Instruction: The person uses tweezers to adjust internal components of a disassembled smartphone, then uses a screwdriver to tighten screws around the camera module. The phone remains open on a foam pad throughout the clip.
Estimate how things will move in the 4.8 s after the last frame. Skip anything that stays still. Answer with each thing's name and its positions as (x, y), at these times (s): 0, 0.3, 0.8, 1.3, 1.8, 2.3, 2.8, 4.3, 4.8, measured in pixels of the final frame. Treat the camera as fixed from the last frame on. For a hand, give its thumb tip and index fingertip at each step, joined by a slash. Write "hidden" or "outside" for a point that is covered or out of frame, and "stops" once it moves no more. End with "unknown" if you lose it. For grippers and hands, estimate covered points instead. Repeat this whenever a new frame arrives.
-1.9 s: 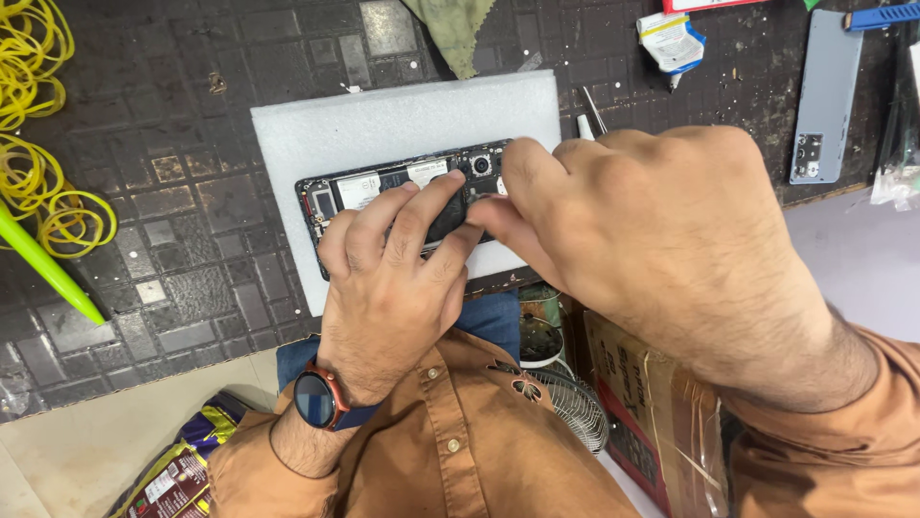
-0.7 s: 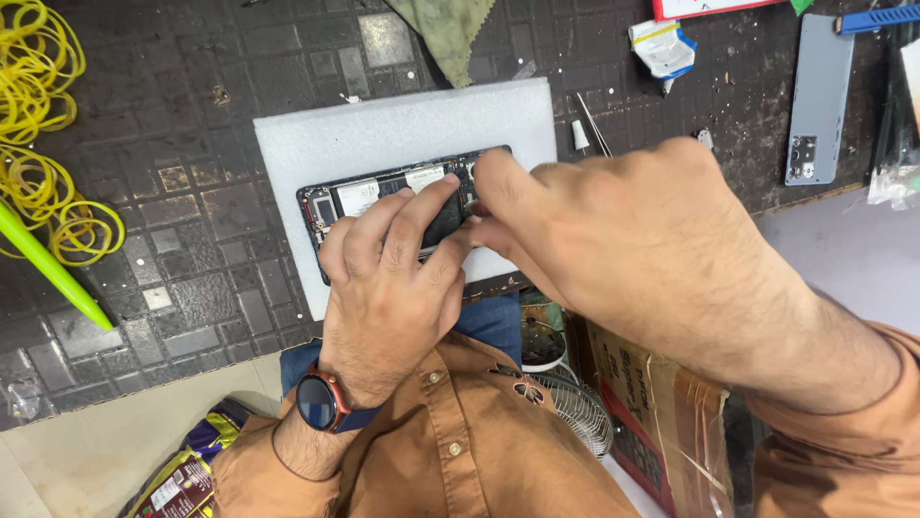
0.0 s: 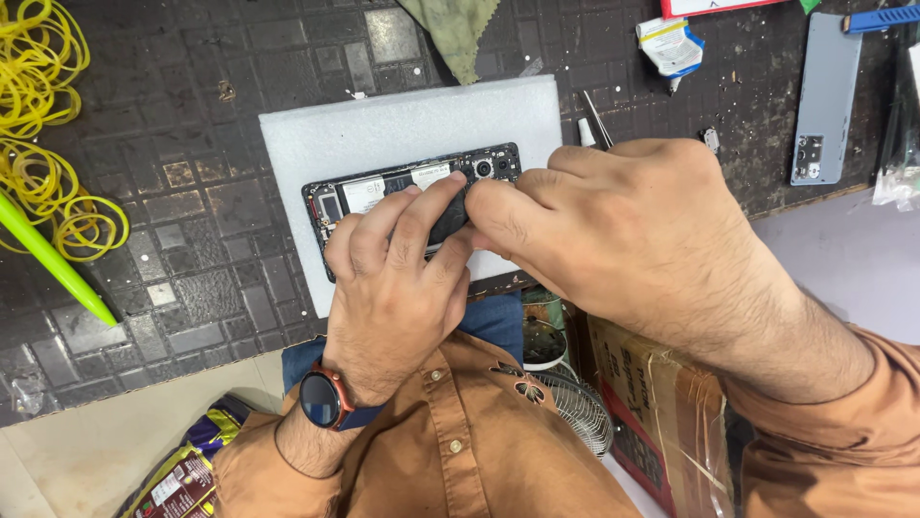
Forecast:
red precision screwdriver: (515, 200) (527, 196) (547, 189) (839, 64) (848, 45) (740, 110) (600, 159) (584, 141) (577, 169)
left hand: (459, 248)/(465, 234) (459, 251)/(462, 242) (447, 257)/(467, 228) (451, 256)/(471, 229) (450, 254)/(472, 229) (460, 247)/(475, 226) (447, 249)/(490, 209) stops
right hand: (485, 236)/(533, 215) (475, 233)/(530, 207) (491, 193)/(553, 156) (781, 67)/outside (795, 61)/(919, 20) (724, 104)/(809, 59) (587, 175)/(649, 80) (536, 148)/(662, 78) (519, 170)/(633, 123)

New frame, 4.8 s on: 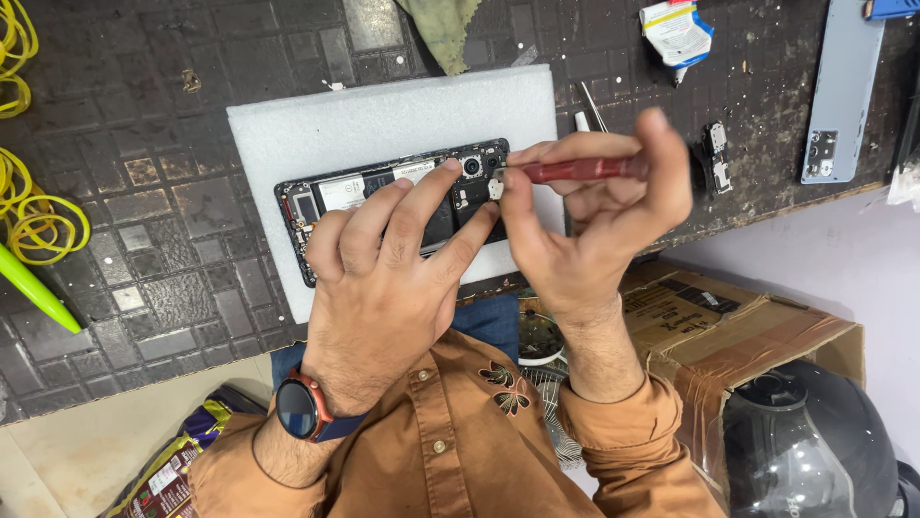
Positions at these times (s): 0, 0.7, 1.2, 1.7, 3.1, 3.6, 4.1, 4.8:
red precision screwdriver: (578, 170) (552, 162) (530, 156) (509, 168) (526, 168) (523, 164) (591, 211) (566, 220)
right hand: (516, 169)/(639, 121) (490, 189)/(515, 175) (522, 166)/(587, 126) (533, 178)/(583, 128) (532, 178)/(579, 131) (527, 181)/(557, 128) (566, 190)/(560, 189) (516, 223)/(531, 228)

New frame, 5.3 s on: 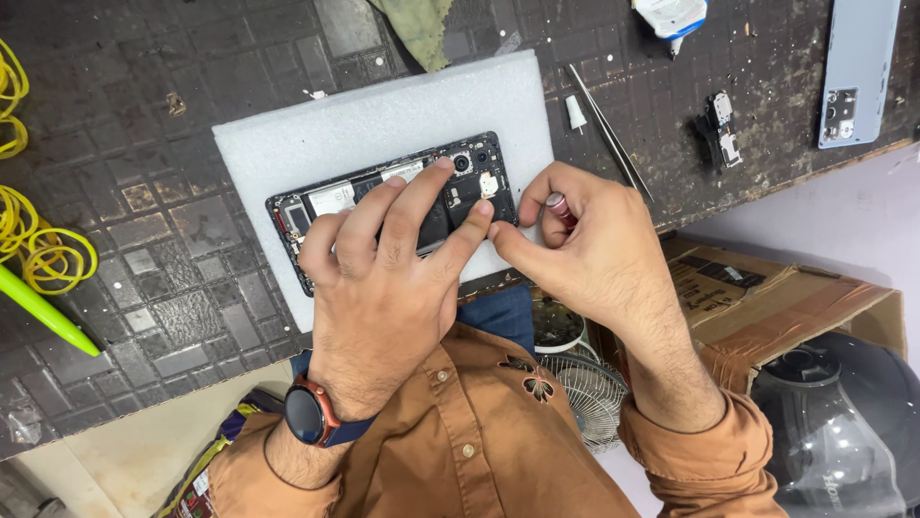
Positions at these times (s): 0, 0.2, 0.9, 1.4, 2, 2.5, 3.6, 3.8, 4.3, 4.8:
opened smartphone without back cover: (391, 213) (391, 212) (390, 216) (396, 220) (447, 232) (467, 267) (463, 276) (456, 271) (460, 292) (452, 277)
red precision screwdriver: (562, 211) (563, 207) (544, 228) (541, 231) (632, 231) (616, 273) (593, 296) (582, 310) (608, 309) (588, 288)
left hand: (455, 236)/(481, 207) (456, 236)/(480, 208) (447, 259)/(456, 189) (439, 274)/(384, 133) (465, 272)/(402, 201) (487, 329)/(444, 229) (494, 281)/(471, 245) (486, 275)/(461, 244) (522, 308)/(501, 269) (512, 283)/(485, 249)
right hand: (502, 234)/(539, 231) (501, 233)/(538, 230) (476, 254)/(526, 210) (470, 255)/(522, 202) (556, 233)/(580, 203) (536, 269)/(560, 247) (491, 267)/(530, 252) (520, 272)/(552, 241) (522, 294)/(544, 268) (511, 278)/(525, 242)

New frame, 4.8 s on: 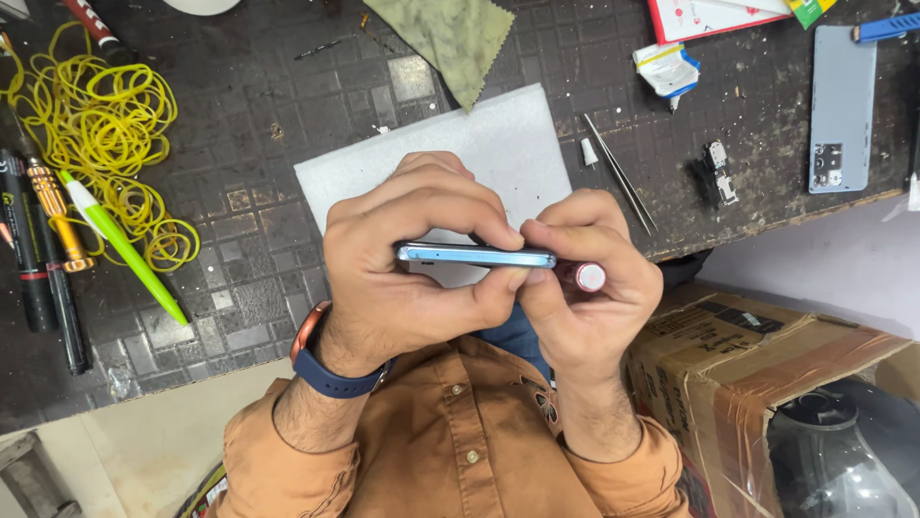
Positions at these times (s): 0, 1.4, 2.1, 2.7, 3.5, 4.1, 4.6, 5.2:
opened smartphone without back cover: (474, 260) (470, 271) (485, 291) (459, 291) (449, 281) (446, 279) (453, 280) (454, 281)
red precision screwdriver: (584, 278) (594, 274) (603, 264) (603, 253) (556, 220) (548, 216) (500, 251) (507, 252)
left hand: (521, 264)/(500, 231) (508, 259)/(484, 215) (527, 275)/(507, 239) (488, 258)/(488, 205) (471, 273)/(491, 185) stops
right hand: (521, 268)/(533, 240) (540, 260)/(537, 242) (550, 265)/(560, 273) (606, 240)/(614, 226) (520, 218)/(635, 172) (507, 211)/(622, 178) (481, 249)/(546, 247) (507, 276)/(558, 263)

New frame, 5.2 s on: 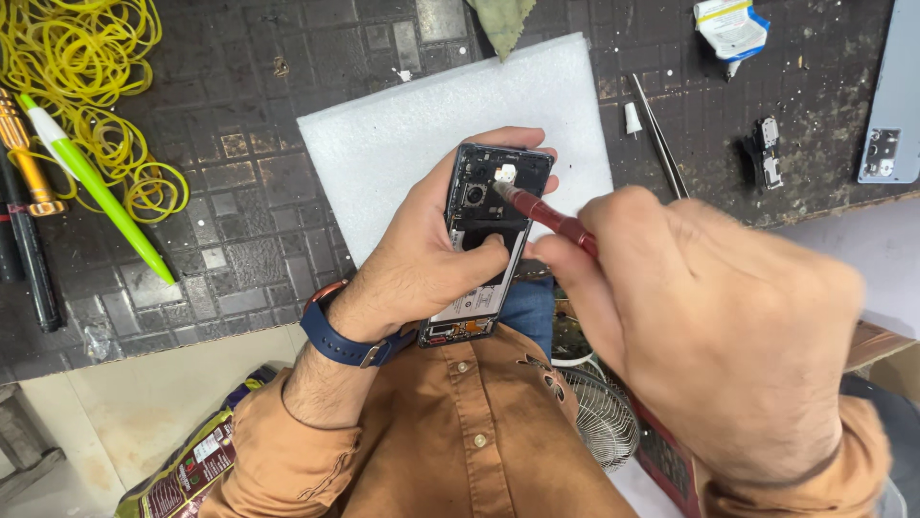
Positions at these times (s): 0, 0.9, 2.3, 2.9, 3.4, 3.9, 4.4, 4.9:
red precision screwdriver: (558, 223) (570, 199) (603, 189) (641, 202) (625, 220) (621, 190) (587, 161) (581, 175)
left hand: (501, 246)/(537, 140) (502, 240)/(527, 140) (505, 239)/(528, 139) (511, 212)/(526, 137) (507, 224)/(526, 136) (504, 236)/(532, 152) (506, 237)/(521, 156) (509, 237)/(520, 154)
right hand: (554, 251)/(619, 242) (548, 220)/(610, 178) (563, 182)/(662, 148) (592, 201)/(717, 173) (577, 215)/(701, 195) (568, 186)/(704, 166) (540, 159)/(673, 131) (520, 162)/(647, 155)

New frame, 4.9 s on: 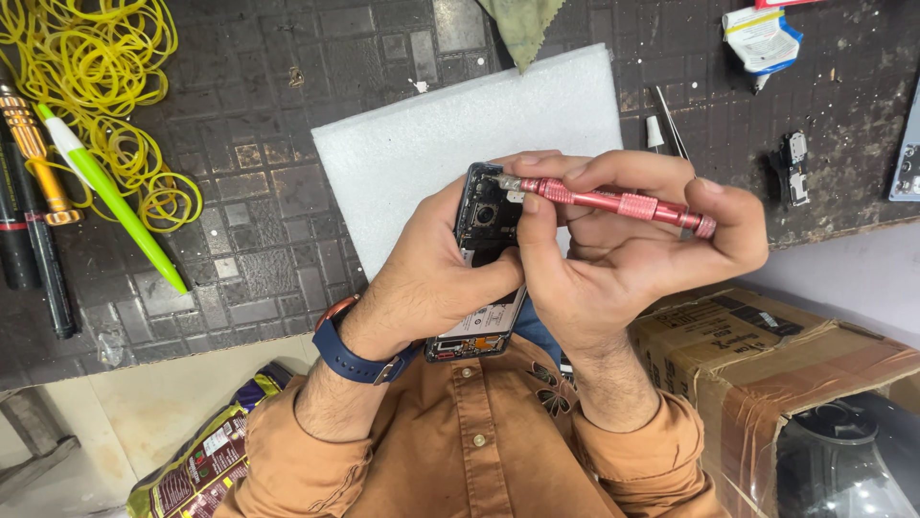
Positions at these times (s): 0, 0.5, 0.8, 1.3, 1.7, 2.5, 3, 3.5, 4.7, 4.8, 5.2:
opened smartphone without back cover: (490, 265) (492, 264) (491, 264) (490, 265) (495, 267) (489, 269) (490, 272) (492, 272) (476, 267) (474, 264) (470, 259)
red precision screwdriver: (604, 201) (626, 200) (629, 207) (587, 241) (553, 213) (584, 224) (583, 227) (591, 212) (675, 63) (641, 52) (596, 41)
left hand: (524, 256)/(539, 172) (521, 255)/(550, 166) (520, 256)/(550, 165) (540, 252)/(547, 166) (521, 259)/(555, 165) (520, 255)/(548, 161) (521, 253)/(548, 158) (522, 256)/(552, 161) (442, 175)/(523, 136) (419, 163)/(519, 134) (403, 171)/(515, 124)
right hand: (540, 184)/(676, 187) (561, 185)/(703, 188) (561, 186)/(699, 199) (530, 210)/(636, 229) (544, 226)/(588, 202) (576, 232)/(677, 243) (564, 240)/(641, 205) (562, 226)/(633, 183) (678, 50)/(700, 71) (643, 57)/(667, 64) (596, 91)/(627, 73)

